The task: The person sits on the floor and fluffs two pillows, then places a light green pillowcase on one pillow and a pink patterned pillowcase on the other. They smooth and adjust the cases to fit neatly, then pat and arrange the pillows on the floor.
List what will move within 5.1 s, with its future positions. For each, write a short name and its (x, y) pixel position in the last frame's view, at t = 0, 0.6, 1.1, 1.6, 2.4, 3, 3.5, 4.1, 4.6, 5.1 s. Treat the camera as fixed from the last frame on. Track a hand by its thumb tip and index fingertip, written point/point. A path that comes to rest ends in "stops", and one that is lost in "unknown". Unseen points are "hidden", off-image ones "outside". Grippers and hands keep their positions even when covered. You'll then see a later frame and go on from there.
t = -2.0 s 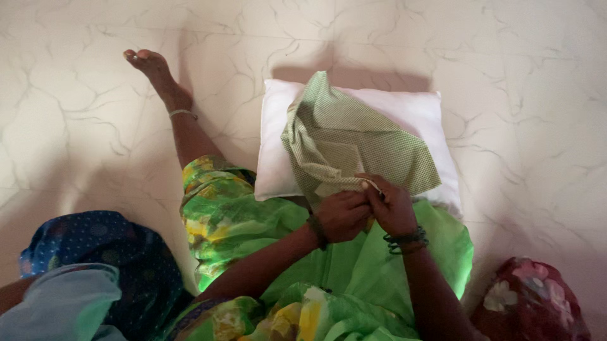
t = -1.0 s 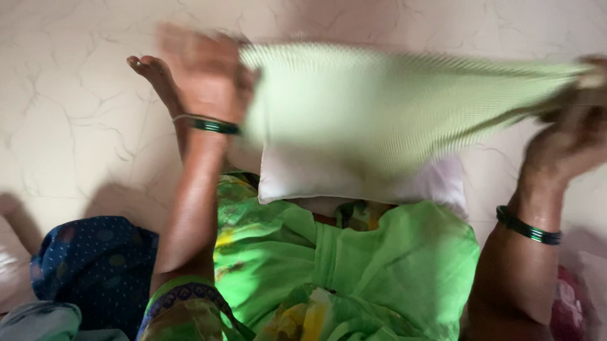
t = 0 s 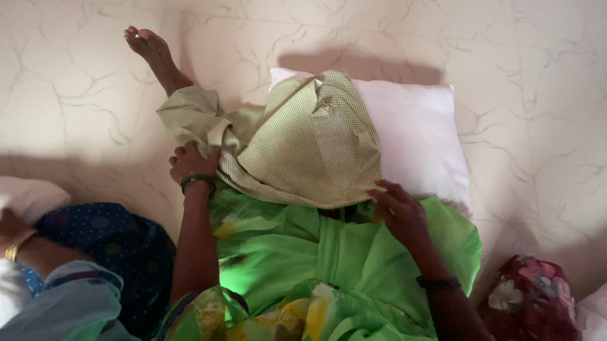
light green checked pillowcase: (289, 144) (227, 143) (221, 152) (224, 164) (224, 164) (224, 164) (240, 167) (228, 139) (282, 103) (280, 121)
white pillow: (403, 142) (403, 142) (364, 134) (423, 166) (456, 216) (458, 233) (464, 232) (462, 212) (468, 223) (457, 234)
left hand: (215, 149)/(193, 147) (93, 146)/(95, 138) (271, 161)/(261, 144) (286, 158)/(274, 144) (361, 217)/(346, 192) (356, 191)/(332, 167) (251, 134)/(233, 107) (267, 96)/(265, 92) (320, 161)/(315, 147) (318, 178)/(317, 161)
right hand: (378, 205)/(371, 193) (348, 229)/(343, 213) (393, 175)/(390, 137) (474, 211)/(458, 173) (437, 106)/(456, 78) (365, 229)/(350, 162) (374, 202)/(369, 156) (362, 210)/(357, 160) (361, 192)/(354, 145) (366, 185)/(360, 145)

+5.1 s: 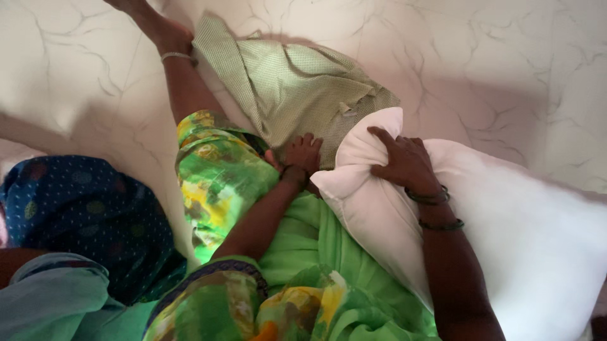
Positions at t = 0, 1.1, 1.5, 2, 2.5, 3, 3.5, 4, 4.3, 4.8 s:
light green checked pillowcase: (292, 93) (305, 97) (305, 105) (290, 104) (320, 122) (335, 135) (323, 136) (322, 137) (300, 140) (305, 140)
white pillow: (469, 227) (462, 204) (459, 208) (460, 207) (461, 199) (470, 204) (472, 202) (468, 204) (496, 232) (483, 240)
left hand: (319, 158)/(320, 141) (312, 145)/(304, 142) (316, 163)/(321, 153) (308, 143)/(303, 148) (337, 177)/(337, 164) (377, 212)/(377, 207) (368, 184)/(372, 163) (372, 157)/(357, 129) (373, 107)/(360, 73) (385, 108)/(373, 104)
right hand: (373, 171)/(372, 129) (351, 196)/(320, 168) (360, 151)/(349, 115) (365, 152)/(356, 119) (355, 157)/(355, 138) (377, 136)/(387, 123) (378, 142)/(381, 114) (420, 145)/(443, 133) (402, 188)/(427, 164) (400, 222)/(406, 191)

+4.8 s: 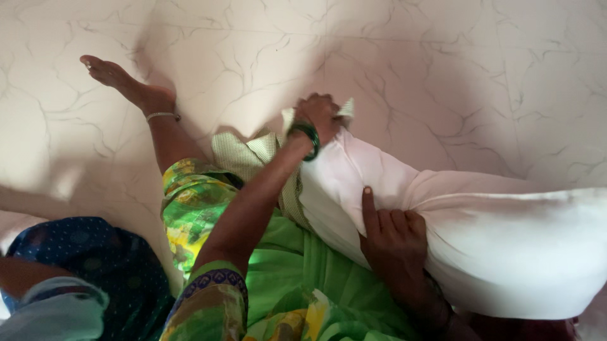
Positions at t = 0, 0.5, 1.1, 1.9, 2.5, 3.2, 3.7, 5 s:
light green checked pillowcase: (266, 156) (334, 138) (344, 132) (349, 118) (328, 143) (343, 148) (322, 141) (358, 142)
white pillow: (446, 227) (475, 201) (464, 178) (435, 217) (417, 220) (442, 218) (412, 229) (402, 242)
left hand: (347, 118)/(337, 117) (396, 186)/(392, 154) (351, 207)/(332, 190) (365, 181)/(360, 177) (359, 233)/(350, 229) (384, 214)/(395, 201) (351, 197)/(349, 189) (371, 192)/(378, 179)
right hand: (370, 222)/(368, 191) (386, 168)/(401, 145) (420, 186)/(415, 167) (402, 183)/(398, 151) (412, 144)/(418, 127) (361, 213)/(360, 193) (413, 163)/(422, 153) (424, 181)/(429, 177)

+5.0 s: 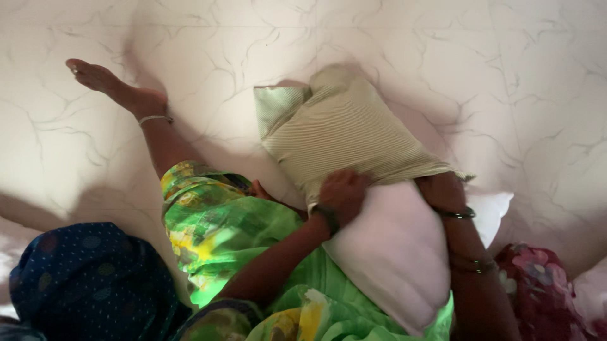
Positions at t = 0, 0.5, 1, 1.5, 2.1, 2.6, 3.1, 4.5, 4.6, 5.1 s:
light green checked pillowcase: (346, 137) (338, 136) (336, 123) (325, 101) (322, 136) (310, 121) (313, 112) (331, 124) (336, 122) (354, 121)
white pillow: (398, 237) (385, 235) (407, 207) (387, 203) (409, 213) (395, 191) (350, 218) (331, 219) (340, 215) (406, 202)
left hand: (362, 189)/(368, 175) (312, 204)/(306, 201) (312, 188)/(311, 189) (317, 172)/(311, 178) (340, 259)/(334, 256) (311, 244)/(302, 243) (359, 180)/(358, 152) (269, 193)/(269, 173) (282, 188)/(279, 168) (348, 193)/(347, 170)
right hand: (417, 172)/(422, 167) (409, 170)/(422, 164) (348, 218)/(330, 192) (391, 167)/(381, 136) (333, 208)/(327, 174) (336, 196)/(336, 169) (378, 195)/(391, 178) (392, 198)/(403, 193) (370, 207)/(383, 189) (396, 213)/(411, 189)

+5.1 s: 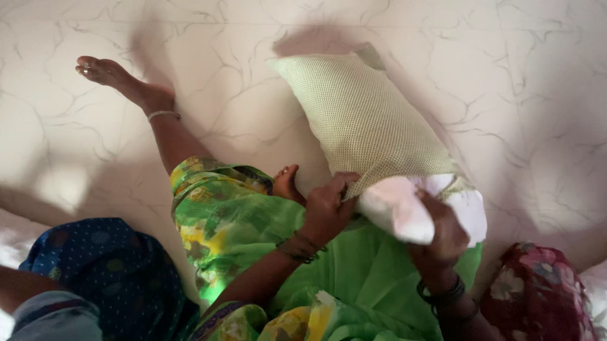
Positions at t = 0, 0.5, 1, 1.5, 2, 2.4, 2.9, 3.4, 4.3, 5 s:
light green checked pillowcase: (365, 123) (324, 136) (261, 106) (251, 112) (326, 127) (342, 124) (367, 132) (362, 132) (304, 138) (283, 94)
white pillow: (417, 207) (409, 216) (284, 199) (262, 207) (246, 195) (273, 182) (325, 217) (314, 213) hidden hidden
left hand: (357, 196)/(357, 173) (340, 238)/(347, 222) (221, 177)/(214, 170) (321, 237)/(329, 204) (325, 215)/(328, 190) (380, 172)/(379, 152) (273, 178)/(263, 158) (297, 176)/(295, 164) (345, 267)/(347, 262) (344, 185)/(341, 178)
right hand: (407, 217)/(423, 193) (342, 229)/(340, 207) (283, 250)/(279, 224) (328, 158)/(323, 148) (344, 218)/(336, 210) (359, 224)/(357, 211) (507, 190)/(493, 207) (320, 228)/(302, 209) (315, 197)/(319, 177) (406, 152)/(422, 142)

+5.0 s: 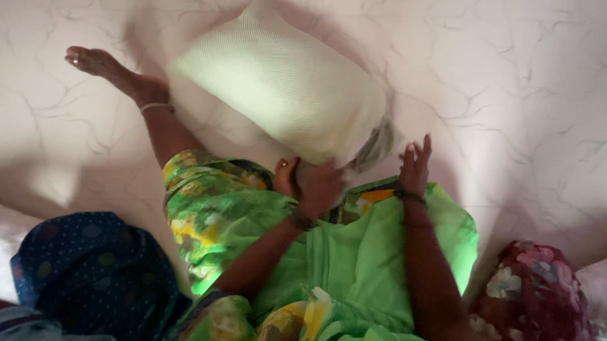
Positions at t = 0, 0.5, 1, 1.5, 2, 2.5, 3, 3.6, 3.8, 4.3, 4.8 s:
light green checked pillowcase: (289, 87) (308, 100) (309, 103) (334, 146) (335, 144) (332, 153) (333, 166) (343, 154) (358, 102) (351, 156) (348, 149)
left hand: (347, 181)/(345, 174) (298, 125)/(287, 106) (215, 124)/(212, 141) (298, 162)/(295, 133) (311, 115)/(297, 92) (294, 101)/(276, 89) (279, 110)/(252, 110) (252, 90)/(260, 97) (224, 61)/(221, 79) (282, 136)/(272, 125) (313, 165)/(300, 134)
right hand: (410, 149)/(427, 140) (402, 154)/(410, 144) (399, 142)/(406, 144) (376, 159)/(385, 130) (336, 118)/(345, 94) (349, 98)/(361, 84) (370, 104)/(396, 107) (431, 93)/(438, 93) (489, 92)/(504, 99) (428, 164)/(446, 169) (342, 165)/(356, 135)

